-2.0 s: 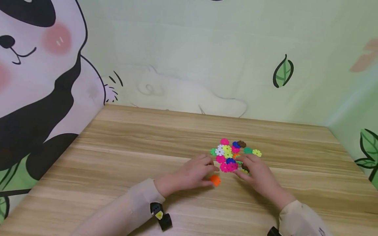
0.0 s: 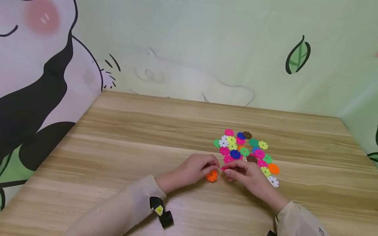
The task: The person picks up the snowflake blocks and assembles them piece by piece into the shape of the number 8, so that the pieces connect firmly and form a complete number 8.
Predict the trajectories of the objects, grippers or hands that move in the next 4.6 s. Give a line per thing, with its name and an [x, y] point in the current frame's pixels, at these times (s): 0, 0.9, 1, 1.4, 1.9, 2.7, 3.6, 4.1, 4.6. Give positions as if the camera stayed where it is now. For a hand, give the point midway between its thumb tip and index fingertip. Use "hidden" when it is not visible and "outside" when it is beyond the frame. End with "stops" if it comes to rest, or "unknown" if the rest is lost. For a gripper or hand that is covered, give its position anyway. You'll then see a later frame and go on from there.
orange snowflake block: [212, 176] [212, 168] [213, 169] [216, 170] [216, 167] [216, 168] [207, 166] [208, 166] [211, 169]
pink snowflake block: [224, 169] [220, 174] [220, 174] [223, 174] [228, 167] [224, 167] [216, 166] [217, 166] [219, 168]
brown snowflake block: [252, 159] [252, 159] [252, 159] [252, 159] [252, 159] [252, 159] [250, 158] [253, 153] [227, 166]
right hand: [219, 166] [215, 167] [215, 169] [218, 168] [223, 165] [219, 167] [245, 156] [248, 152] [224, 165]

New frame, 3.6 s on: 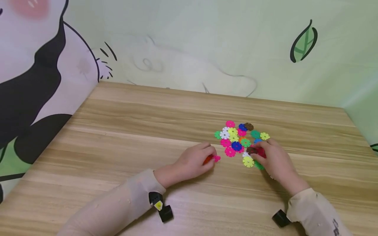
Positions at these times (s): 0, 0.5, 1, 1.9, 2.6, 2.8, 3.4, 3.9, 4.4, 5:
pink snowflake block: [217, 159] [218, 159] [220, 161] [219, 162] [220, 159] [220, 160] [214, 160] [208, 159] [207, 160] [210, 163]
brown snowflake block: [252, 151] [255, 146] [228, 159] [226, 162] [227, 159] [226, 160] [222, 159] [216, 158] [214, 158] [217, 161]
yellow snowflake block: [248, 161] [248, 161] [248, 161] [248, 161] [248, 161] [248, 161] [248, 161] [248, 161] [244, 158] [227, 161]
left hand: [210, 156] [212, 157] [214, 158] [215, 159] [216, 155] [216, 156] [221, 158] [213, 157] [213, 158] [216, 159]
right hand: [246, 149] [249, 145] [225, 158] [222, 160] [223, 156] [223, 158] [220, 157] [237, 150] [239, 157] [226, 161]

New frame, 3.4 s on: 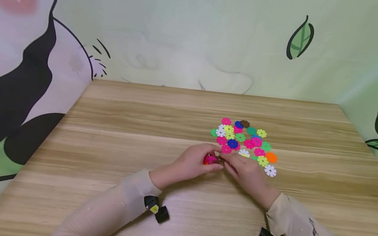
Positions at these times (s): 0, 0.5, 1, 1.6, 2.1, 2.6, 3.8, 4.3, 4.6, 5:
orange snowflake block: [206, 161] [203, 158] hidden hidden hidden [201, 174] [198, 175] [193, 173] [196, 175] [198, 178]
yellow snowflake block: [245, 157] [245, 157] [241, 157] [224, 160] [221, 161] [219, 162] [213, 155] [211, 156] [213, 157] [217, 159]
white snowflake block: [244, 153] [244, 153] [244, 153] [244, 153] [244, 153] [244, 153] [239, 152] [240, 154] [236, 155] [227, 160]
left hand: [218, 156] [210, 155] [209, 156] [213, 158] [213, 158] [215, 161] [208, 155] [208, 155] [209, 155] [212, 157]
right hand: [217, 155] [234, 149] [236, 155] [223, 160] [220, 162] [218, 164] [234, 149] [234, 151] [230, 150] [222, 154]

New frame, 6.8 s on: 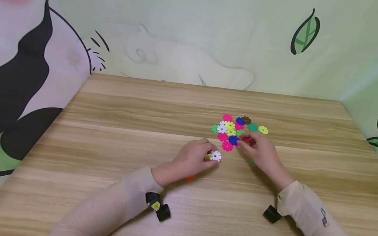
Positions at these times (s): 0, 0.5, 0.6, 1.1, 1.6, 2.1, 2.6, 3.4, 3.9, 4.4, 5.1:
orange snowflake block: [190, 177] hidden hidden hidden hidden hidden hidden [196, 180] [199, 192] stops
pink snowflake block: hidden hidden hidden hidden hidden hidden hidden [198, 172] [198, 182] stops
yellow snowflake block: [209, 157] [208, 153] [208, 153] [207, 153] [207, 152] [206, 150] [207, 150] [203, 161] [199, 168] stops
white snowflake block: [216, 156] [215, 153] [215, 153] [214, 153] [212, 152] [212, 149] [214, 150] [213, 151] hidden hidden hidden
dark blue snowflake block: [233, 140] [222, 139] [222, 139] [221, 138] [224, 134] [226, 146] [222, 155] [220, 152] [215, 155] [211, 151] [212, 152]
left hand: [213, 154] [212, 151] [212, 151] [210, 151] [210, 150] [210, 146] [211, 147] [211, 150] [209, 153] stops
right hand: [232, 139] [226, 138] [225, 137] [218, 137] [222, 135] [224, 147] [220, 156] [216, 150] [216, 150] [235, 145] [231, 144]

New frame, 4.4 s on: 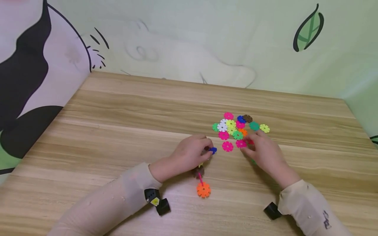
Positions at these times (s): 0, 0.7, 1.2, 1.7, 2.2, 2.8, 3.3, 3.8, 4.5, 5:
orange snowflake block: [204, 190] [203, 190] [203, 190] [203, 191] [201, 192] [195, 191] [204, 195] [207, 199] [209, 194] [208, 194]
pink snowflake block: [201, 180] [200, 179] [200, 179] [200, 180] [199, 180] [195, 180] [200, 184] [202, 189] [202, 186] [202, 185]
brown snowflake block: [198, 172] [198, 172] [197, 173] [198, 173] [199, 173] [194, 171] [198, 176] [198, 181] [197, 178] [196, 178]
dark blue snowflake block: [213, 150] [213, 150] [213, 151] [214, 151] [216, 153] [216, 156] [213, 151] [207, 154] [204, 152] [204, 151]
pink snowflake block: [241, 144] [237, 144] [239, 141] [229, 152] [223, 153] [221, 156] [221, 151] [215, 151] [211, 149] [211, 149]
right hand: [236, 144] [232, 143] [233, 140] [223, 150] [219, 151] [219, 153] [218, 147] [224, 140] [233, 131] [232, 136]

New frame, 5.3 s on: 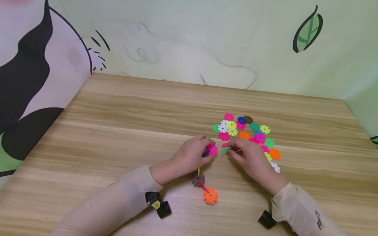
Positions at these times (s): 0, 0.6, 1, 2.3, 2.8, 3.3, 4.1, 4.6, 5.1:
orange snowflake block: [211, 196] [207, 198] [211, 200] [218, 199] [218, 199] [214, 201] [219, 204] [218, 204] [229, 203]
pink snowflake block: [204, 187] [202, 189] [204, 191] [210, 192] [208, 192] [206, 193] [210, 196] [209, 197] [219, 198]
brown snowflake block: [198, 180] [197, 182] [198, 184] [201, 187] [200, 187] [198, 187] [201, 189] [200, 190] [209, 194]
yellow snowflake block: [198, 172] [198, 172] [199, 175] [199, 178] [198, 178] [196, 178] [200, 179] [199, 180] [204, 186]
white snowflake block: hidden [202, 165] [201, 168] [197, 170] [196, 170] [196, 170] [199, 171] [198, 172] [200, 176]
pink snowflake block: [213, 150] [214, 152] [213, 154] [207, 151] [206, 152] [207, 152] [209, 154] [207, 152] [208, 156]
green snowflake block: [225, 150] [221, 153] [220, 153] [214, 152] [214, 153] [216, 153] [218, 153] [218, 152] [213, 154]
orange snowflake block: [245, 136] [245, 136] [245, 136] [243, 137] [246, 135] [226, 152] [225, 151] [223, 152] [220, 151]
right hand: [222, 147] [218, 153] [216, 152] [235, 135] [239, 134] [223, 151] [221, 147] [221, 152] [219, 150]

